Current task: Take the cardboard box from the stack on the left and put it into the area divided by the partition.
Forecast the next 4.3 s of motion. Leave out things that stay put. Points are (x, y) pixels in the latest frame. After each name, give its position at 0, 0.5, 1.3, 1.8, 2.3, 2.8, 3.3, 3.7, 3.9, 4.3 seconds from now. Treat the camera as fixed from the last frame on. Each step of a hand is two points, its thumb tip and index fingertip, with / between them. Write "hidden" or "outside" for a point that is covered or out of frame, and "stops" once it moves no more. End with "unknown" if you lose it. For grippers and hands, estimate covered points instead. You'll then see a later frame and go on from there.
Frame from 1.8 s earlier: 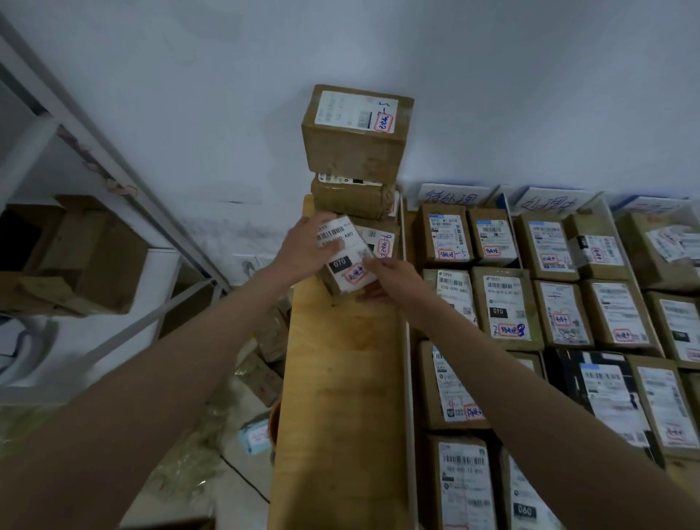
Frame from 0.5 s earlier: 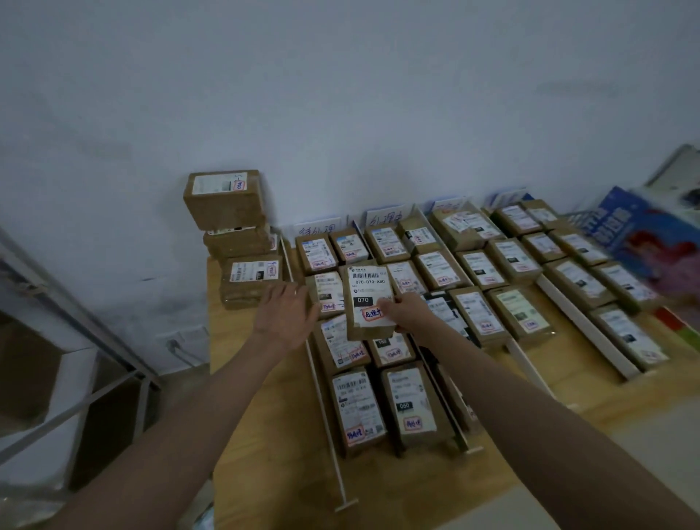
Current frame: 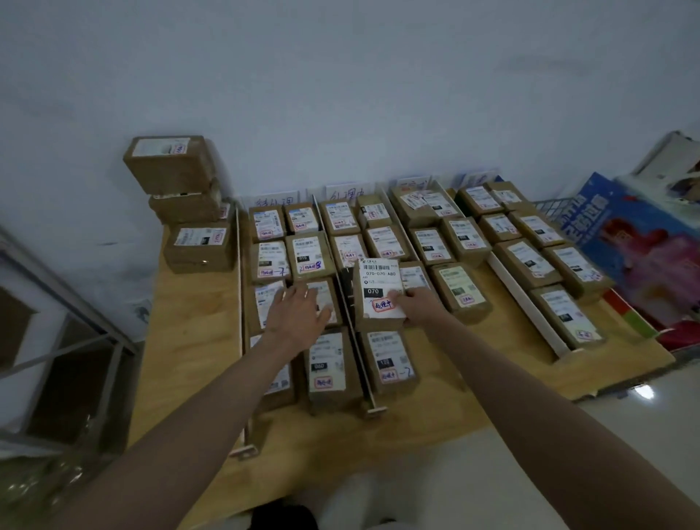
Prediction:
small cardboard box labeled 070: (380, 293) (451, 331) (431, 347) stops
left hand: (328, 304)/(313, 287) (400, 340)/(377, 324) (399, 347)/(383, 338) (394, 338)/(381, 335) (365, 294)/(348, 282) (304, 326)/(287, 318) (188, 330)/(175, 316) (139, 303)/(131, 291) (131, 276)/(122, 267) (131, 199)/(120, 193)
right hand: (390, 293)/(392, 302) (465, 331)/(462, 338) (445, 344)/(445, 352) (450, 329)/(448, 332) (455, 281)/(453, 267) (401, 304)/(402, 282) (283, 304)/(291, 283) (231, 292)/(241, 273) (216, 266)/(225, 248) (195, 189)/(203, 177)

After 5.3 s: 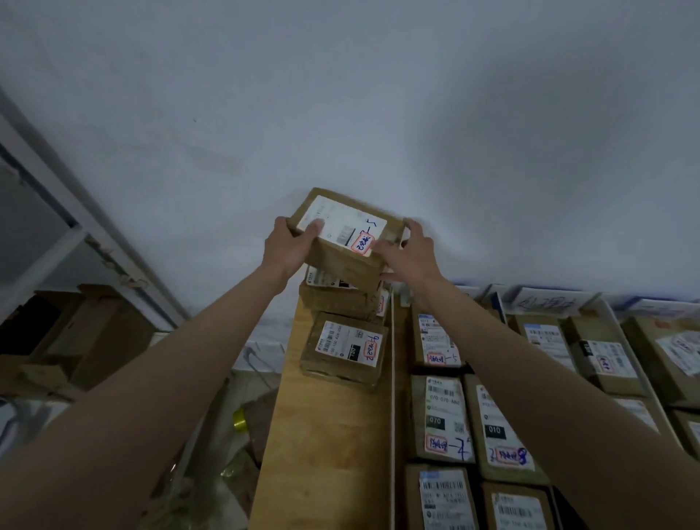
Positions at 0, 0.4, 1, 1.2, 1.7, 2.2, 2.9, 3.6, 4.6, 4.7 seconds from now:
tall cardboard box marked -5: (345, 236) (339, 332) (412, 524) outside outside outside outside outside outside outside
left hand: (319, 218)/(300, 223) (327, 280)/(318, 273) outside/(316, 465) outside outside outside outside outside outside outside
right hand: (373, 243)/(401, 222) (362, 353)/(361, 354) outside outside outside outside outside outside outside outside

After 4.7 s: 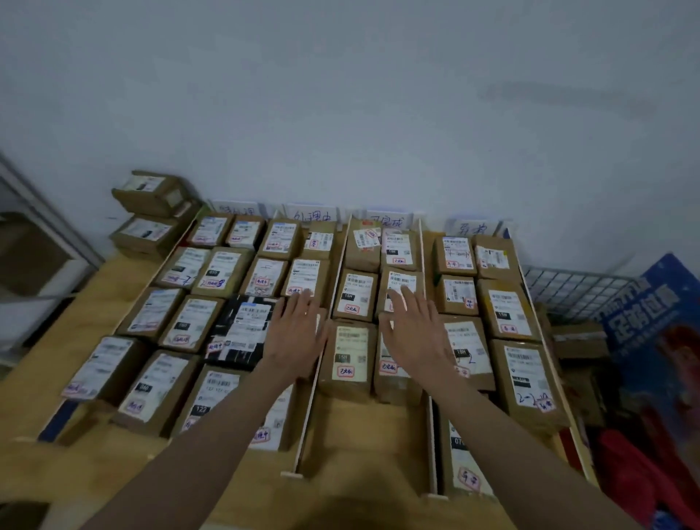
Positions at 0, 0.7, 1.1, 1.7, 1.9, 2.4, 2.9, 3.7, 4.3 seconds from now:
cardboard box labeled 150, marked -6: (145, 235) (145, 235) (145, 235) (145, 235) (145, 235) (145, 235) (145, 235) (142, 260) (127, 255)
left hand: (328, 317)/(317, 297) (118, 390)/(111, 363) (10, 415)/(21, 385) outside outside (38, 247)/(42, 235) (92, 235)/(98, 226) (112, 247)/(115, 248) (69, 241)/(82, 244)
right hand: (385, 311)/(392, 287) (214, 354)/(228, 323) (116, 383)/(139, 350) (82, 295)/(100, 274) (89, 274)/(110, 256) (106, 253)/(125, 238) (121, 239)/(137, 227) (116, 259)/(133, 252) (101, 254)/(110, 264)

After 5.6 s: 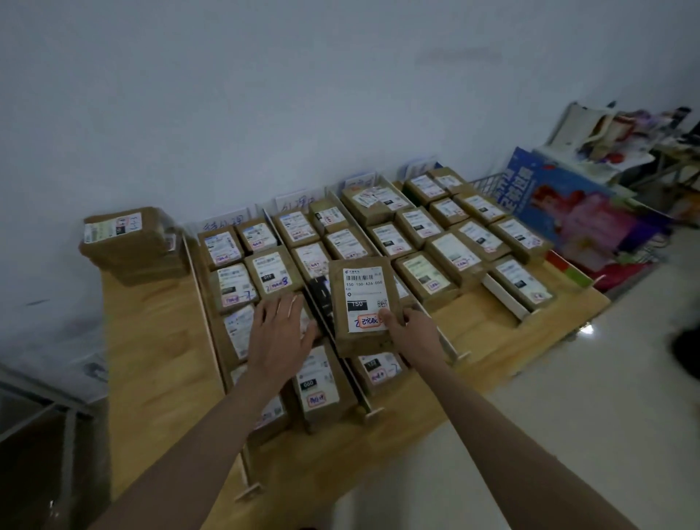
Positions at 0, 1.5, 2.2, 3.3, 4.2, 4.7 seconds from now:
cardboard box labeled 150, marked -6: (365, 304) (486, 309) (470, 313) (464, 315) stops
left hand: (311, 317)/(297, 301) (441, 313)/(421, 307) (446, 332)/(424, 328) (444, 329)/(422, 323) (327, 355)/(294, 349) (204, 400)/(166, 384)
right hand: (382, 308)/(389, 322) (506, 310)/(504, 314) (487, 317)/(486, 318) (480, 314)/(479, 310) (381, 300)/(370, 277) (287, 339)/(285, 312)

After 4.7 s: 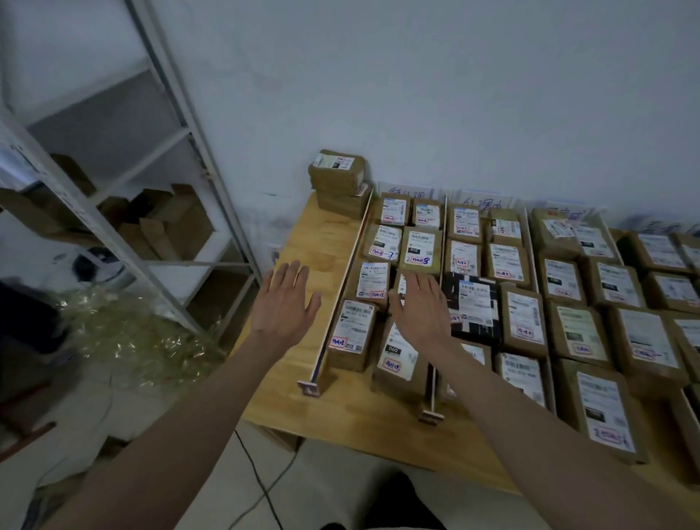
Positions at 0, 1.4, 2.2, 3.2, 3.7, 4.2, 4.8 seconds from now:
cardboard box marked 4-1-3: (337, 172) (338, 168) (330, 168) (428, 278) (578, 393) outside outside
left hand: (317, 291)/(303, 267) (323, 162)/(312, 169) (308, 151)/(303, 152) (365, 265)/(360, 245) (489, 356)/(486, 321) (670, 472)/(651, 419) outside
right hand: (394, 290)/(405, 271) (351, 164)/(361, 164) (338, 167)/(346, 175) (443, 286)/(455, 303) (608, 418)/(613, 438) outside outside

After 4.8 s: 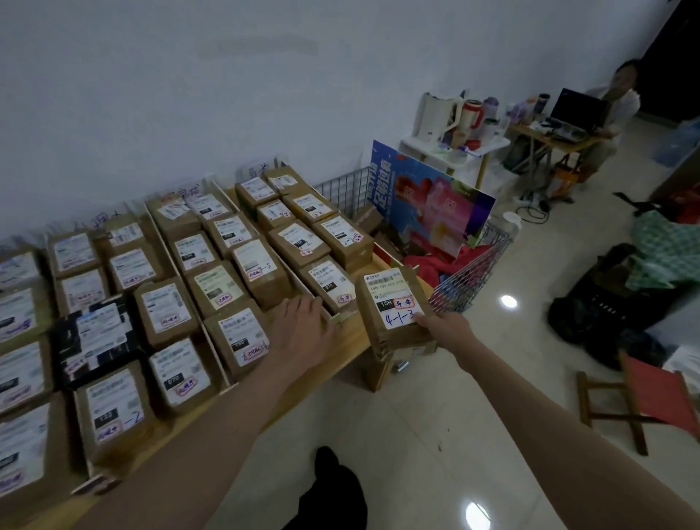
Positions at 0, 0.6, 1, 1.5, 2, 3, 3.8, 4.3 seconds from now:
cardboard box marked 4-1-3: (395, 307) (383, 270) (374, 267) (376, 269) (376, 268) (373, 268) (373, 268) hidden
left hand: (333, 316)/(321, 300) (347, 276)/(332, 266) (347, 270)/(331, 263) (376, 272)/(355, 270) (376, 277)/(355, 273) (264, 270)/(233, 265) outside outside
right hand: (415, 315)/(423, 326) (401, 270)/(409, 275) (393, 265)/(400, 269) (393, 267)/(400, 268) (393, 263)/(390, 258) (308, 230)/(299, 221) (93, 349)/(92, 331) outside

